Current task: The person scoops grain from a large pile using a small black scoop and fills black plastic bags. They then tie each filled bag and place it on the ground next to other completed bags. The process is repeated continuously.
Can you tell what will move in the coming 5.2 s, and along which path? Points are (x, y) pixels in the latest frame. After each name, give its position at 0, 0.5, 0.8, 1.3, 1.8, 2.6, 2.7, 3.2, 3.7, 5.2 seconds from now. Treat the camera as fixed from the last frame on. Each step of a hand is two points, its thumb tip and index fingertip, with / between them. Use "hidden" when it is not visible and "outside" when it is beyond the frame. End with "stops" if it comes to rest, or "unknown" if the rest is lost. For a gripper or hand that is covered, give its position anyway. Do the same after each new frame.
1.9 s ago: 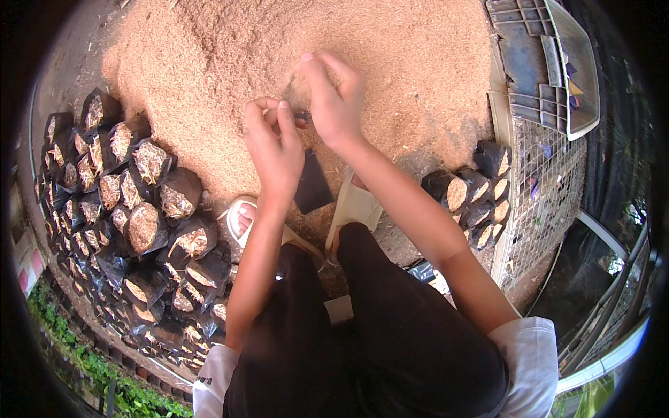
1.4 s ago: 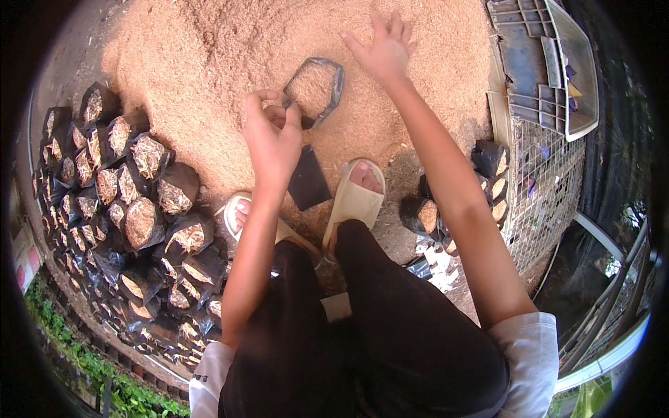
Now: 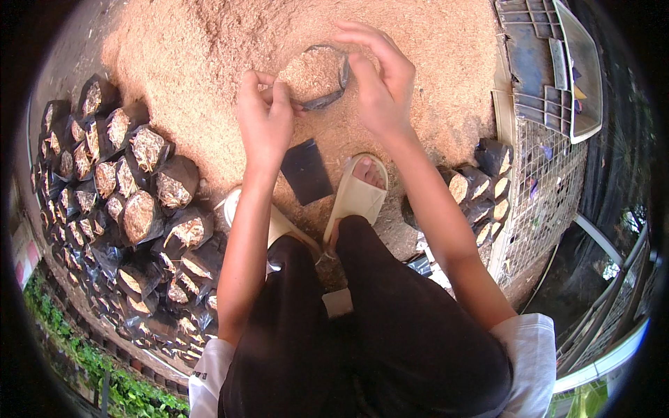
black plastic planting bag: (314, 78) (315, 78) (316, 85) (324, 91) (327, 89) (352, 73) (364, 71) (338, 81) (351, 96) (331, 90)
left hand: (283, 81)/(278, 84) (283, 84)/(278, 88) (279, 85)/(273, 85) (287, 92)/(287, 88) (293, 85)/(289, 86) (355, 95)/(354, 93) (357, 95)/(354, 91) (393, 103)/(391, 104) (317, 85)/(314, 81) (305, 70)/(289, 76)
right hand: (348, 56)/(334, 38) (319, 119)/(309, 98) (348, 96)/(340, 85) (358, 87)/(358, 78) (366, 72)/(364, 71) (178, 141)/(161, 128) (176, 130)/(170, 118) (140, 144)/(141, 128) outside (362, 15)/outside

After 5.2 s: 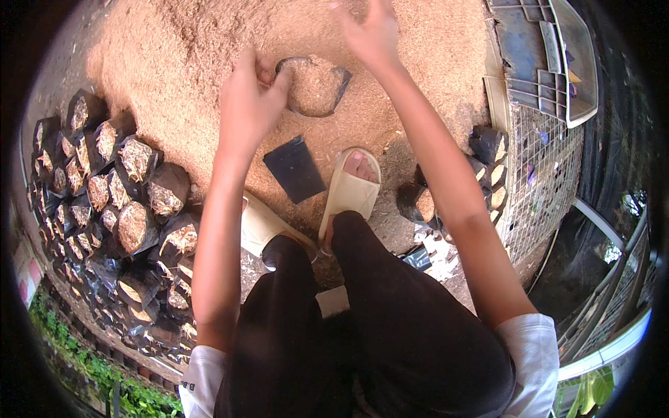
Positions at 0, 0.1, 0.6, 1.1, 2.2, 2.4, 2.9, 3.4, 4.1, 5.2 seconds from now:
black plastic planting bag: (313, 86) (314, 85) (310, 83) (301, 87) (222, 170) (187, 262) (248, 345) (269, 328) (252, 341) (252, 341)
left hand: (285, 67)/(269, 75) (288, 88)/(269, 98) (296, 107)/(296, 122) (288, 108)/(284, 115) (205, 201)/(208, 216) (187, 285)/(192, 296) (252, 351)/(257, 353) (274, 338)/(270, 330) (258, 344)/(258, 345) (232, 357)/(267, 312)
right hand: (341, 6)/outside (329, 15)/outside outside (296, 57)/(287, 53) (404, 37)/(400, 31) (422, 15)/(421, 4) unknown

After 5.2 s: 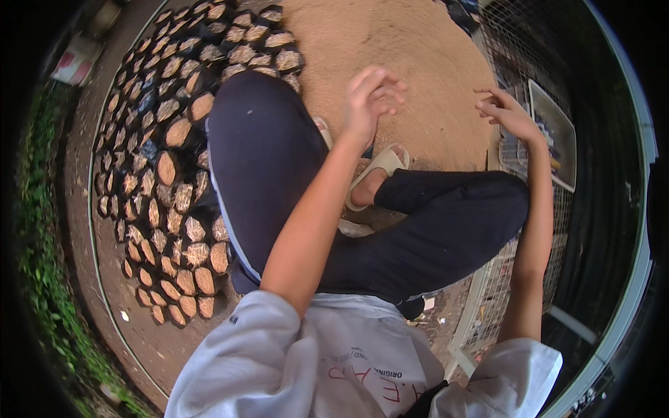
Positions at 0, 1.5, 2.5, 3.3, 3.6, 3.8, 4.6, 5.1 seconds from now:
black plastic planting bag: hidden hidden hidden (395, 61) (384, 73) (376, 77) (378, 83) (383, 84)
flat black plastic bag: (362, 133) (362, 133) (360, 104) (422, 66) (416, 75) (408, 75) (425, 77) (438, 82)
left hand: (373, 70)/(389, 80) (223, 55)/(222, 29) (341, 6)/(338, 7) (417, 106)/(401, 85) (386, 93)/(375, 84) (372, 92)/(367, 95) (374, 93)/(378, 89) (378, 87)/(382, 88)
right hand: (477, 104)/(474, 93) (423, 112)/(417, 102) (377, 108)/(374, 106) (409, 66)/(414, 76) (384, 66)/(392, 76) (374, 63)/(384, 67) (379, 99)/(387, 104) (393, 85)/(391, 86)

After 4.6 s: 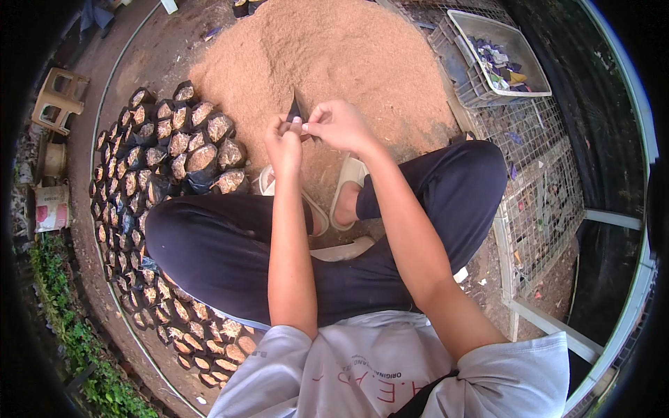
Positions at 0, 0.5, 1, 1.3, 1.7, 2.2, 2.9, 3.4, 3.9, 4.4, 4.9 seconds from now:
black plastic planting bag: (294, 113) (299, 109) (259, 115) (259, 111) (297, 107) (305, 116) (310, 123) (310, 127) (307, 82) (299, 79) (302, 116)
flat black plastic bag: (295, 113) (308, 111) (328, 101) (332, 123) stops
left hand: (296, 123)/(297, 117) (296, 116)/(300, 115) (248, 129)/(248, 123) (245, 127)/(250, 116) (252, 122)/(240, 126) (295, 114)/(297, 118) (300, 130)/(292, 120) (294, 140)/(290, 128) (288, 84)/(287, 76) (269, 89)/(270, 81) (287, 126)/(287, 119)
right hand: (301, 128)/(313, 126) (308, 105)/(309, 106) (348, 95)/(349, 99) (315, 107)/(326, 111) (307, 101)/(308, 107) (298, 124)/(304, 127) (321, 108)/(328, 115) (327, 118)/(327, 107) (326, 68)/(319, 51) (314, 64)/(311, 43) (275, 44)/(276, 23)

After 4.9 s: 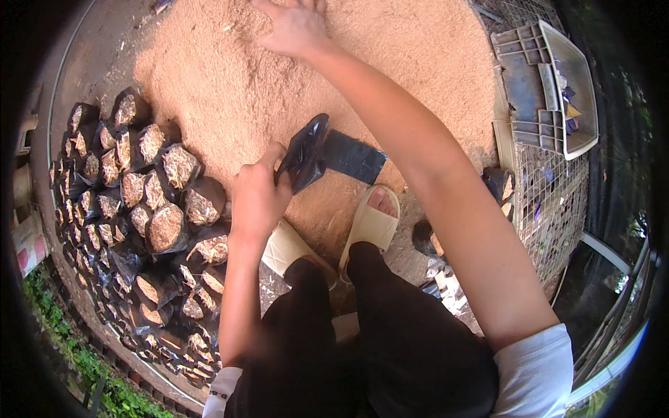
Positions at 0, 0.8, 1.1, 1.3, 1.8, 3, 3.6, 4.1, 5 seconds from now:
black plastic planting bag: (304, 154) (314, 121) (314, 128) (315, 126) (304, 124) (325, 123) (314, 120) (321, 119) (329, 107)
left hand: (281, 172)/(281, 159) (299, 130)/(292, 129) (310, 125)/(301, 130) (312, 122)/(307, 132) (289, 125)/(282, 139) (317, 144)/(303, 121) (311, 126)/(291, 107) (299, 128)/(283, 111) (300, 116)/(279, 105)
right hand: (256, 18)/outside (380, 50)/(362, 42) (335, 76)/(333, 67) (320, 91)/(333, 84) (317, 125)/(317, 110) (378, 80)/(384, 71) (343, 74)/(335, 74) (353, 96)/(361, 90) (316, 198)/(311, 195)

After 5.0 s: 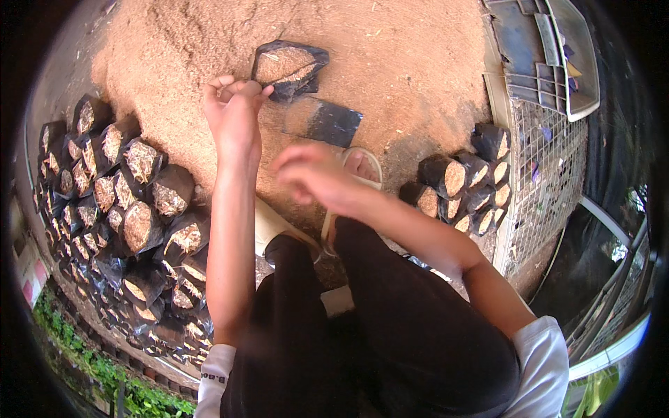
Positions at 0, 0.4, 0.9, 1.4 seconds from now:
left hand: (255, 83)/(231, 75) (257, 56)/(231, 51) (261, 57)/(234, 49) (253, 57)/(226, 49)
right hand: (281, 172)/(277, 169) (264, 225)/(251, 221) (258, 232)/(245, 225) (254, 237)/(240, 222)

